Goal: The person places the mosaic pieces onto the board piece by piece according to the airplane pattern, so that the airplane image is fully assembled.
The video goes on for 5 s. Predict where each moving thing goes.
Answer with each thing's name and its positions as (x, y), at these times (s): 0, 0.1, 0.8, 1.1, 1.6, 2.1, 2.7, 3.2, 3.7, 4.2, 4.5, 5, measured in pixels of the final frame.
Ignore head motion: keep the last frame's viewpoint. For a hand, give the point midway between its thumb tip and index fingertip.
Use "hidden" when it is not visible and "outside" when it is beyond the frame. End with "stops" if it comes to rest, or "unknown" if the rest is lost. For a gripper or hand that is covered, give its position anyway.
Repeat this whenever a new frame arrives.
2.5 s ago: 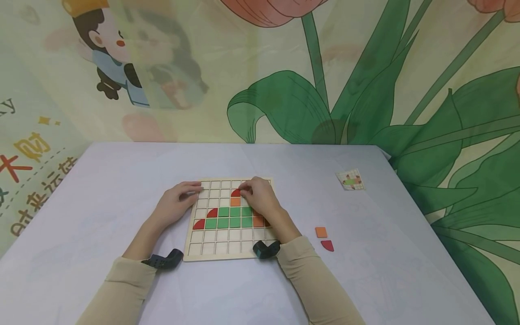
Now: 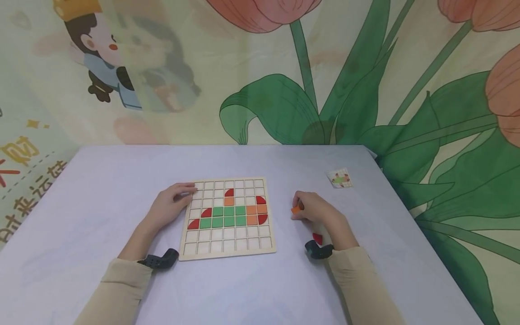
orange square mosaic tile: (296, 210) (293, 207) (294, 199) (291, 197) (287, 198) (268, 197) (242, 214) (233, 227) (229, 230) stops
right hand: (292, 215) (290, 212) (286, 203) (286, 201) (287, 197) (268, 197) (243, 213) (233, 225) (229, 230) (230, 232) stops

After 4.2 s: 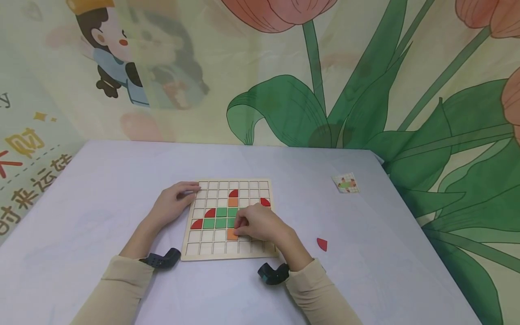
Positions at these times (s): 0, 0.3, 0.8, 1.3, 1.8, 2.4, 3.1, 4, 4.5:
red quarter-circle mosaic tile: (323, 244) (323, 244) (323, 244) (323, 244) (323, 244) (313, 237) (303, 230) (293, 214) (291, 211)
right hand: (234, 234) (233, 234) (232, 237) (231, 237) (244, 220) (311, 242) (303, 233) (295, 218) (291, 216)

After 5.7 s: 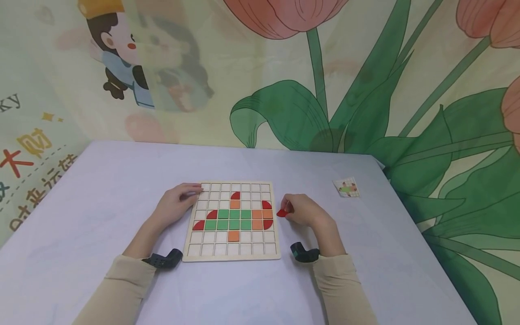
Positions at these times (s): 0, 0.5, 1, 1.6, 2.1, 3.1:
red quarter-circle mosaic tile: (281, 213) (282, 213) (281, 212) (271, 206) (236, 239) (231, 246)
right hand: (282, 216) (279, 216) (280, 216) (271, 214) (237, 243) (235, 249)

